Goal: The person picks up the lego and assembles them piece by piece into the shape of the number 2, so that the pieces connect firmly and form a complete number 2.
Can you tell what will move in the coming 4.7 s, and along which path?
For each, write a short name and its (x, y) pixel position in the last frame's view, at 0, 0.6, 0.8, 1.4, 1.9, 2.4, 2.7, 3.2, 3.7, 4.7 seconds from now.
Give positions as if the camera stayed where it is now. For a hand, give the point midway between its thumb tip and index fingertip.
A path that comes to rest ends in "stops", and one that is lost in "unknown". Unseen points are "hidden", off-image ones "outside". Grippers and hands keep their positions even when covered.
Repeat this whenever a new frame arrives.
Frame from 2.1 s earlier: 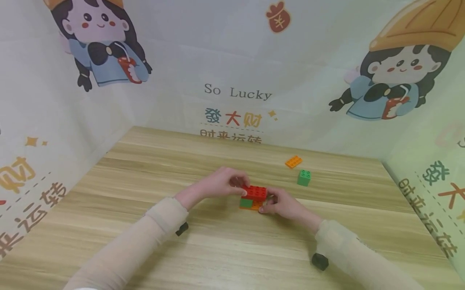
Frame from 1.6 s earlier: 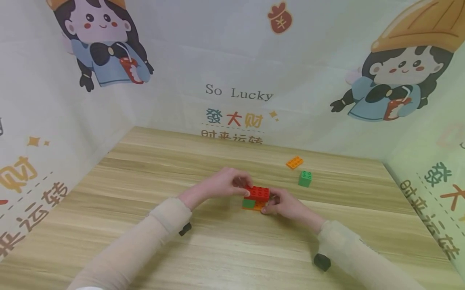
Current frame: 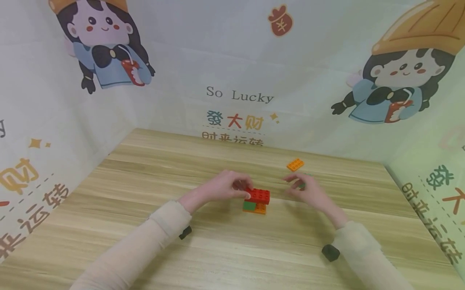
green square lego brick: (302, 185) (302, 185) (302, 185) (306, 181) (306, 181) (306, 181) (305, 181) (298, 183) (288, 181) (272, 184)
right hand: (276, 182) (291, 171) (292, 171) (294, 173) (294, 175) (294, 175) (294, 176) (288, 177) (278, 176) (264, 180)

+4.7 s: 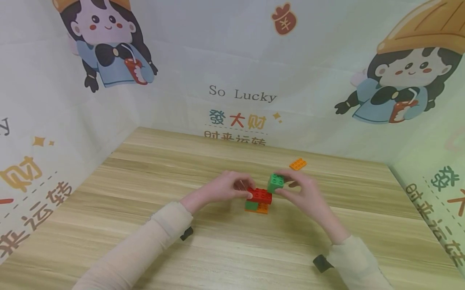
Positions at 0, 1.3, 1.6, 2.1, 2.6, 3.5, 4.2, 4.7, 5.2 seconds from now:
green square lego brick: (275, 184) (269, 189) stops

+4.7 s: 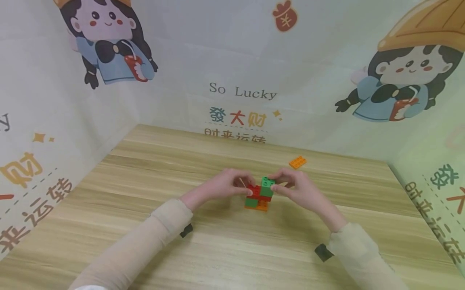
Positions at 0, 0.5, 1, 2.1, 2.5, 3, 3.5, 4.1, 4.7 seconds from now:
right hand: (261, 181) (261, 182) (262, 182) (261, 182) (260, 182) (262, 178) (269, 170) (276, 162) (279, 158)

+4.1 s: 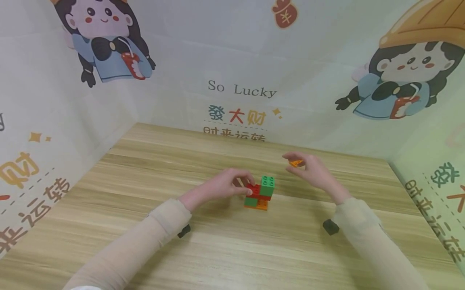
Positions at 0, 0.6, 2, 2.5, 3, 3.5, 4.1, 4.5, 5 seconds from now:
right hand: (276, 161) (279, 157) (282, 166) (283, 168) (283, 170) stops

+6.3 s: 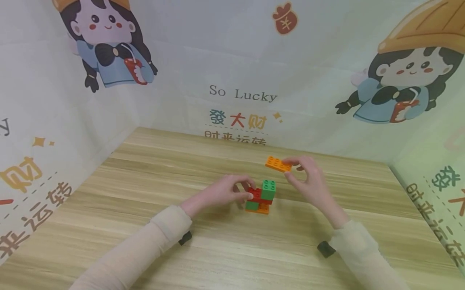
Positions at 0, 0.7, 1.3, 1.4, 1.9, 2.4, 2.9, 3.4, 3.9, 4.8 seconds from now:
flat orange lego plate: (278, 164) (273, 169) (267, 174) (266, 176) (264, 178) stops
right hand: (275, 165) (270, 170) (266, 175) (265, 176) (263, 179) stops

